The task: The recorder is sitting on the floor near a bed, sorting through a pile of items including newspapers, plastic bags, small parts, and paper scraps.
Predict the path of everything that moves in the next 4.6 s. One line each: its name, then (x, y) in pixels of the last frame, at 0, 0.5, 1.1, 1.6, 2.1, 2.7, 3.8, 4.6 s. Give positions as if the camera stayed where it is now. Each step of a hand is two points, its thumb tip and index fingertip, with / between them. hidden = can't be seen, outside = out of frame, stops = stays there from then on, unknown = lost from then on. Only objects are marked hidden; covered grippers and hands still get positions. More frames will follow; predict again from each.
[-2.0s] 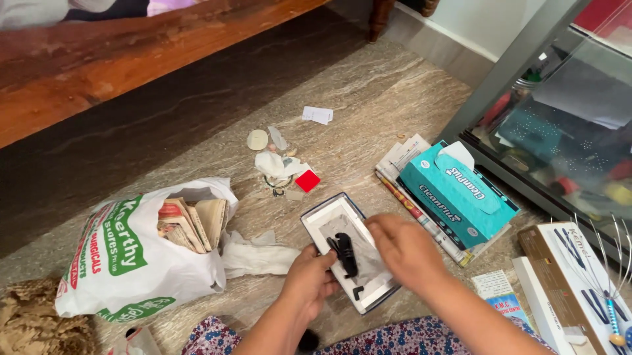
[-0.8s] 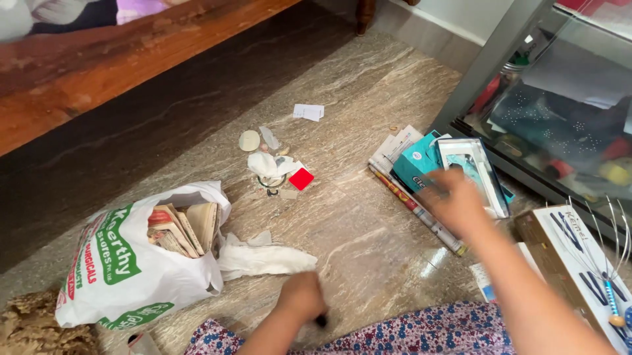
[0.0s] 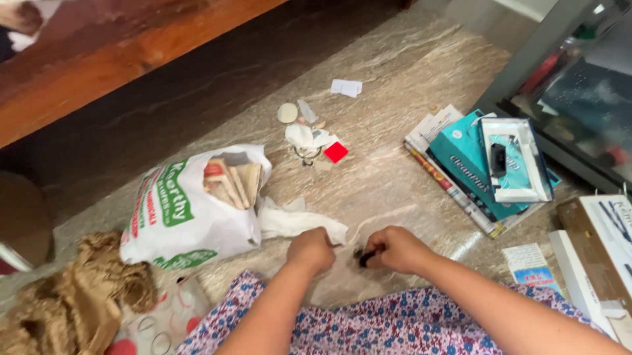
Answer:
small black tuft: (365, 258) (355, 252) (353, 237) (356, 251) (348, 229) (345, 228) hidden hidden
white plastic bag with green and red print: (193, 209) (193, 209) (193, 209) (193, 209) (193, 209) (193, 209) (163, 222) (175, 213)
left hand: (332, 250)/(328, 243) (354, 268)/(354, 238) (353, 243)/(352, 246) (353, 244)/(355, 243) (347, 229)/(358, 223) (333, 227)/(341, 228) (212, 211)/(205, 201) (236, 206)/(223, 177)
right hand: (371, 267)/(369, 259) (361, 260)/(362, 258) (369, 240)/(370, 238) (371, 232)/(374, 233) (365, 237)/(368, 238) (348, 258)/(351, 250) (436, 217)/(435, 217) (357, 140)/(355, 143)

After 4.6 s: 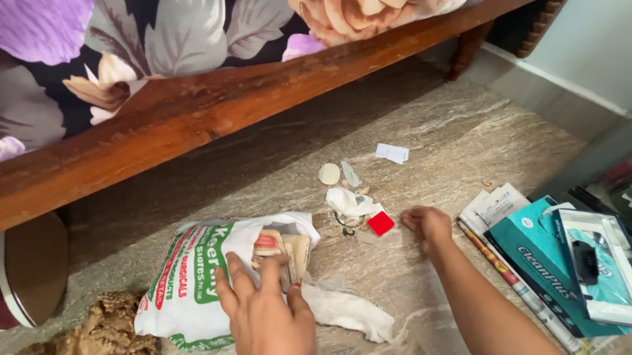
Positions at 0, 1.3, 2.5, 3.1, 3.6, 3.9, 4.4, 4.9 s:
red square piece: (380, 224) (599, 235) stops
small white square card: hidden (404, 223) (404, 252) (411, 287) (380, 317) (386, 318) (395, 294) (388, 308)
small white paper scrap: hidden hidden hidden hidden hidden (374, 239) (379, 195) (408, 242)
left hand: (295, 295)/(283, 256) (277, 272)/(243, 249) (284, 275)/(245, 241) (346, 288)/(337, 274) (370, 295)/(368, 286) (374, 309)/(378, 301) (391, 296)/(395, 303) (381, 314)/(385, 315)
right hand: (414, 207)/(411, 209) (610, 248)/(625, 252) (406, 239)/(410, 230) (414, 277)/(413, 270) (394, 299)/(391, 292) (391, 238)/(382, 228) (388, 202)/(388, 200) (344, 220)/(347, 188)

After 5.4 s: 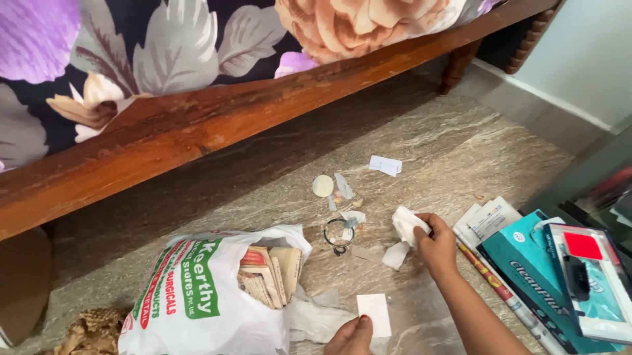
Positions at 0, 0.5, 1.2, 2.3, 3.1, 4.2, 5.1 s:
small white square card: (373, 315) (360, 317) (340, 302) (557, 287) (628, 312) (623, 306) hidden
white plastic bag with green and red print: (209, 296) (209, 296) (209, 296) (209, 296) (224, 288) (228, 298) (223, 320)
bundle of folded newspapers: (269, 274) (269, 274) (269, 274) (269, 274) (269, 274) (241, 281) (221, 304)
small white paper scrap: (395, 255) (395, 255) (394, 248) (384, 245) stops
translucent plastic sheet: (438, 341) (438, 341) (438, 341) (438, 341) (438, 341) (459, 296) (486, 349)
left hand: (368, 320)/(369, 321) (356, 323)/(361, 324) (334, 309)/(339, 309) (367, 314)/(365, 326) (291, 313)/(274, 299) (191, 314)/(175, 268) outside/(123, 282)
right hand: (416, 229)/(416, 218) (413, 229)/(414, 216) (399, 255)/(403, 250) (576, 291)/(568, 284) outside (502, 317)/(504, 292) (528, 342)/(536, 303)

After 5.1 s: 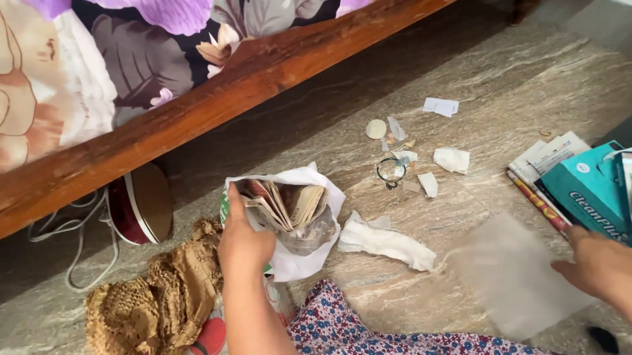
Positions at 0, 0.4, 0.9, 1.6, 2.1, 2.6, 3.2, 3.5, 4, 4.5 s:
small white square card: hidden hidden hidden hidden hidden hidden hidden (353, 196) (553, 171) outside
white plastic bag with green and red print: (286, 225) (290, 225) (281, 215) (282, 215) (287, 217) (276, 206) (283, 211) (290, 209) (281, 207) (297, 205)
bundle of folded newspapers: (284, 204) (298, 206) (305, 194) (307, 202) (306, 198) (291, 182) (290, 186) (285, 185) (280, 187) (297, 194)
translucent plastic sheet: (518, 276) (495, 264) stops
left hand: (264, 236)/(222, 184) (277, 235)/(248, 178) (283, 232)/(262, 185) (283, 228)/(261, 180) (287, 231)/(260, 185) (299, 228)/(256, 177) (274, 221)/(244, 183) (269, 219)/(238, 181) (267, 214)/(232, 186) (299, 220)/(265, 194)
right hand: (557, 265)/(572, 232) (342, 248)/(324, 231) (300, 187)/(296, 184) (298, 202)/(294, 192) (300, 217)/(298, 198) (294, 194)/(281, 195) (318, 218)/(316, 214) (359, 194)/(352, 187) (561, 166)/(562, 164) outside

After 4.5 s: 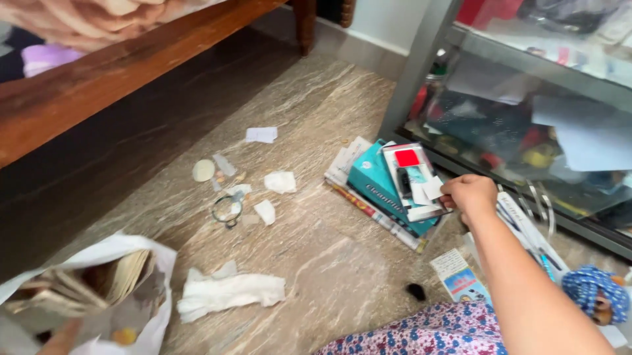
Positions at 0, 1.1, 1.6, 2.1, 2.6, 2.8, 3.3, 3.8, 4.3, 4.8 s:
white plastic bag with green and red print: (89, 301) (72, 313) (64, 315) (33, 319) (54, 311) (49, 310) (53, 311) (59, 310) (55, 306) (69, 302)
bundle of folded newspapers: (84, 286) (102, 289) (118, 308) (51, 276) (27, 283) (9, 284) (7, 289) (40, 278) (29, 277) (55, 267)
left hand: (82, 327)/(14, 311) outside/(70, 313) outside/(30, 322) (93, 346)/(66, 303) (78, 354)/(40, 309) outside/(23, 304) outside/(11, 303) (83, 353)/(47, 307) outside/(41, 300) outside/(61, 306)
right hand: (444, 187)/(444, 187) outside (174, 328)/(168, 326) (107, 299)/(90, 295) (109, 345)/(114, 317) (108, 345)/(84, 335) outside/(86, 332) (118, 320)/(118, 299) outside/(76, 331) (115, 320)/(111, 303)

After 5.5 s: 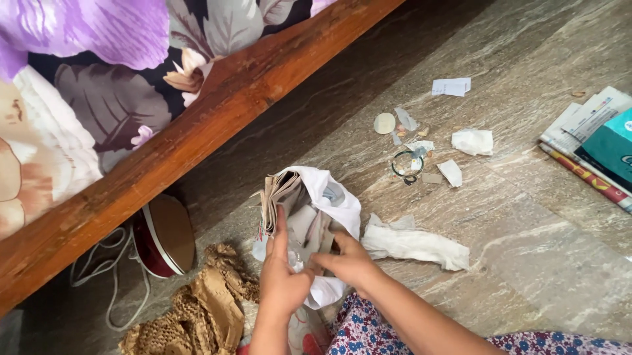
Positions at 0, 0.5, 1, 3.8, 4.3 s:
bundle of folded newspapers: (278, 197) (290, 200) (292, 198) hidden hidden
long white wiping cloth: (416, 245) (416, 245) (416, 245) (399, 125) (434, 86)
white printed paper slip: (451, 87) (451, 87) (451, 87) (388, 130) (389, 139)
right hand: (315, 261)/(316, 240) (326, 246)/(304, 216) (344, 239)/(315, 217) (430, 140)/(416, 131) (451, 101)/(458, 97)

